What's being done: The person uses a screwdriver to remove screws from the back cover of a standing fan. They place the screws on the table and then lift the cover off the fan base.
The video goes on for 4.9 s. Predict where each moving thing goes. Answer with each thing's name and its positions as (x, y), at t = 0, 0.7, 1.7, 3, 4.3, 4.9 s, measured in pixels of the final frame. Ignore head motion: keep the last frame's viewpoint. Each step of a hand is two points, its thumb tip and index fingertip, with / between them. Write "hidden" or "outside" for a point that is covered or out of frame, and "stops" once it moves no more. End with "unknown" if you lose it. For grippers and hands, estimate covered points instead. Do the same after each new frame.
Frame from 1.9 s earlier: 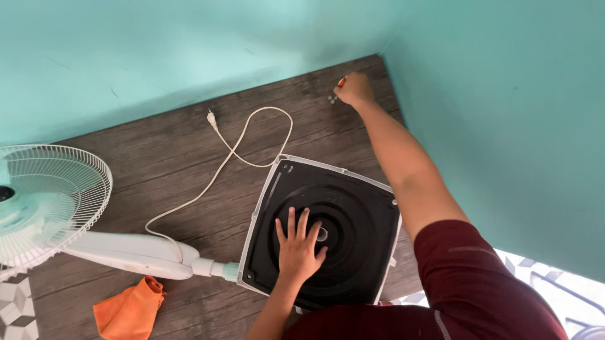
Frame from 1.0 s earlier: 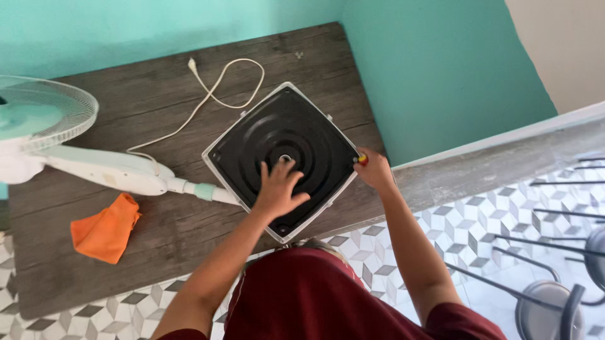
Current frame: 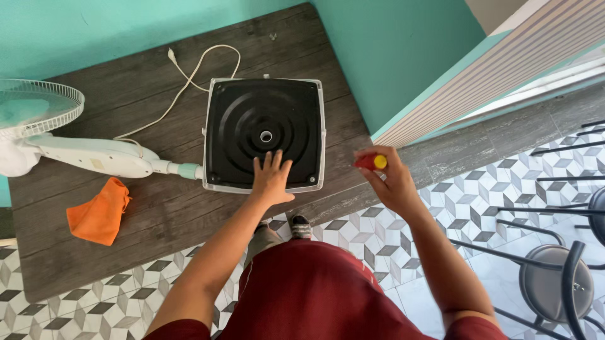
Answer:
red screwdriver with yellow cap: (369, 162) (358, 170) (354, 171) (355, 170) (312, 176) (314, 169)
left hand: (289, 198)/(290, 160) (295, 194)/(308, 153) stops
right hand: (363, 170)/(368, 152) (365, 166)/(374, 153) (361, 168)/(369, 154) (360, 166)/(368, 153) (307, 178)/(306, 160) (305, 175)/(308, 153)

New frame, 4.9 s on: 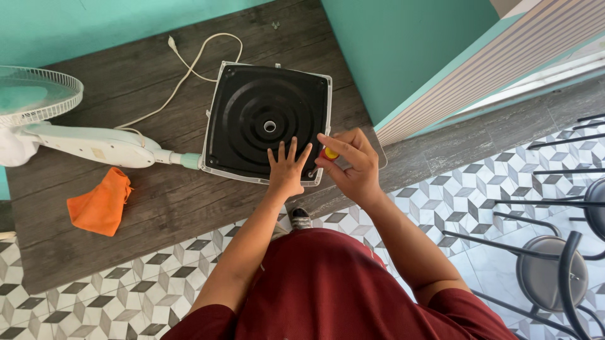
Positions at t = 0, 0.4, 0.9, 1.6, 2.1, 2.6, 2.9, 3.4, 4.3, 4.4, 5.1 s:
right hand: (315, 162)/(319, 139) (334, 157)/(325, 144) (330, 165)/(320, 148) (318, 159)/(323, 139) (328, 160)/(327, 142) (337, 158)/(332, 140) (328, 157)/(329, 141) (335, 160)/(332, 141) (330, 157)/(328, 141) (325, 160)/(325, 143) (331, 155)/(325, 139)

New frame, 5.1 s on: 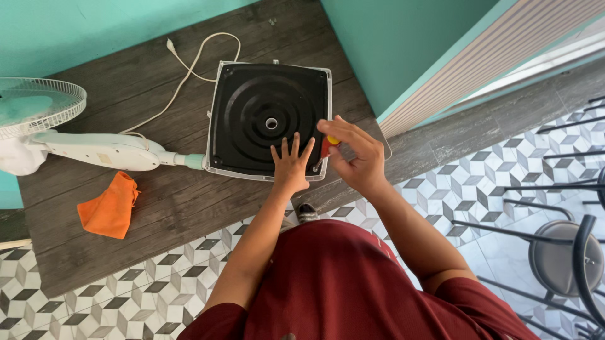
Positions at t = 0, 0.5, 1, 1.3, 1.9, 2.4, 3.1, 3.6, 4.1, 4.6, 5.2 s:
red screwdriver with yellow cap: (327, 147) (326, 148) (326, 152) (329, 149) (337, 147) (337, 149) (337, 150) (339, 154) (337, 151) (387, 134) (331, 165)
left hand: (305, 182)/(314, 137) (305, 181)/(313, 136) (305, 181)/(314, 136) (308, 183)/(314, 137) (312, 173)/(314, 167) (312, 173)/(310, 169) (313, 174)/(311, 167) (312, 173)/(312, 170) (313, 171)/(310, 171) (288, 155)/(287, 150) (312, 175)/(306, 155)
right hand: (332, 147)/(325, 131) (330, 151)/(325, 135) (323, 151)/(321, 136) (325, 156)/(326, 133) (334, 155)/(334, 129) (329, 154)/(331, 133) (331, 156)/(332, 135) (347, 162)/(334, 140) (342, 156)/(338, 129) (402, 123)/(419, 96) (326, 170)/(329, 159)

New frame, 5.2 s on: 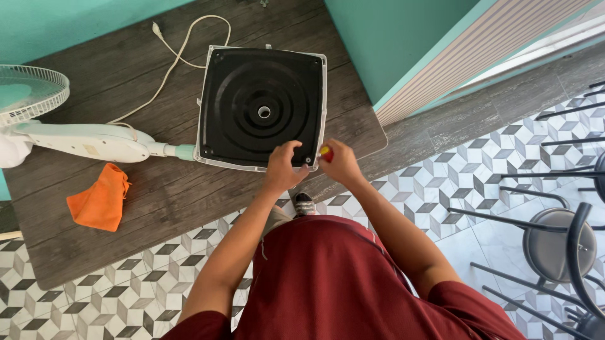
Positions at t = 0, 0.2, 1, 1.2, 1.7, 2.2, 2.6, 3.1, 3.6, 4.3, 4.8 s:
red screwdriver with yellow cap: (325, 154) (349, 144) (321, 143) (356, 105) (294, 100) (274, 101) (268, 90) stops
left hand: (306, 164)/(300, 143) (294, 154)/(301, 155) (287, 138)/(298, 140) (278, 145)/(285, 145) (272, 152)/(279, 151) (256, 140)/(278, 135) (265, 134)/(290, 129) (268, 131)/(291, 127) (300, 171)/(299, 131) stops
right hand: (321, 159)/(323, 148) (336, 143)/(338, 138) (312, 145)/(314, 139) (344, 103)/(354, 94) (322, 85)/(320, 87) (297, 96)/(306, 78) (302, 143)/(296, 130) (307, 152)/(305, 149) (319, 154)/(317, 148) (314, 159)/(314, 155) (318, 158)/(317, 156)

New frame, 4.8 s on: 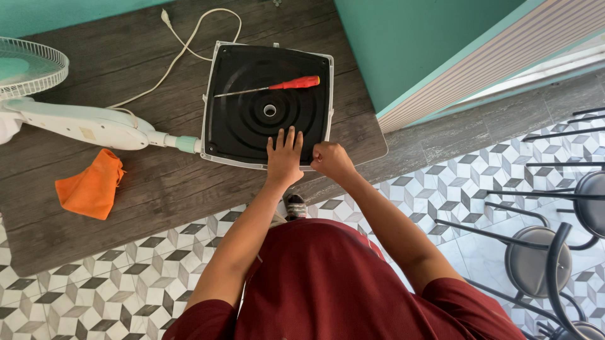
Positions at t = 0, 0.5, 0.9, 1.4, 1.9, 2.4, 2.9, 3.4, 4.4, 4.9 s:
small metal screw: (313, 159) (322, 153) (324, 159) (315, 147) (309, 143) (283, 135) (254, 106) (278, 82) (295, 35) (287, 25)
left hand: (296, 169)/(300, 133) (308, 175)/(306, 138) (307, 170)/(308, 163) (308, 150)/(309, 148) (299, 141)/(306, 143) (282, 140)/(281, 134) (253, 111)/(249, 102) (264, 116)/(262, 113) (272, 147)/(270, 140) (259, 126)/(257, 124)
right hand: (318, 160)/(318, 158) (325, 154)/(325, 151) (327, 158)/(327, 155) (320, 153)/(320, 149) (314, 148)/(315, 144) (288, 139)/(290, 134) (264, 118)/(264, 112) (286, 86)/(284, 84) (297, 36)/(298, 34) (302, 30)/(299, 28)

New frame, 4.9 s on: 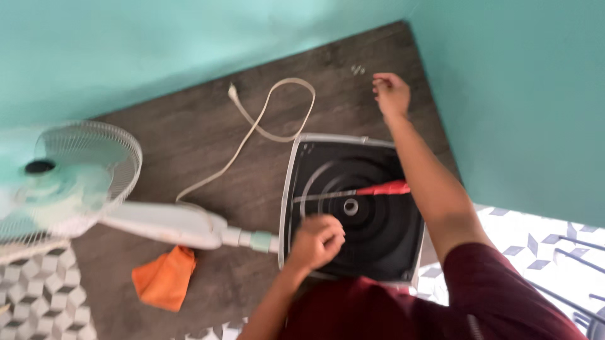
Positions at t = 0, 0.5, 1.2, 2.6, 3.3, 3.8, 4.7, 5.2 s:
red screwdriver with yellow cap: (363, 192) (359, 199) (415, 181) hidden hidden hidden hidden hidden
left hand: (341, 237)/(339, 234) (297, 230)/(274, 209) (293, 226)/(281, 215) (331, 273)/(343, 221) (334, 277)/(343, 226) (328, 247)/(315, 216) (318, 180)/(302, 151) (313, 178)/(304, 153)
right hand: (378, 81)/(374, 77) (352, 198)/(346, 193) (416, 175)/(420, 168) (351, 203)/(349, 191) (357, 233)/(352, 210) (354, 215)/(356, 202) (389, 137)/(387, 118) (380, 141)/(382, 137)

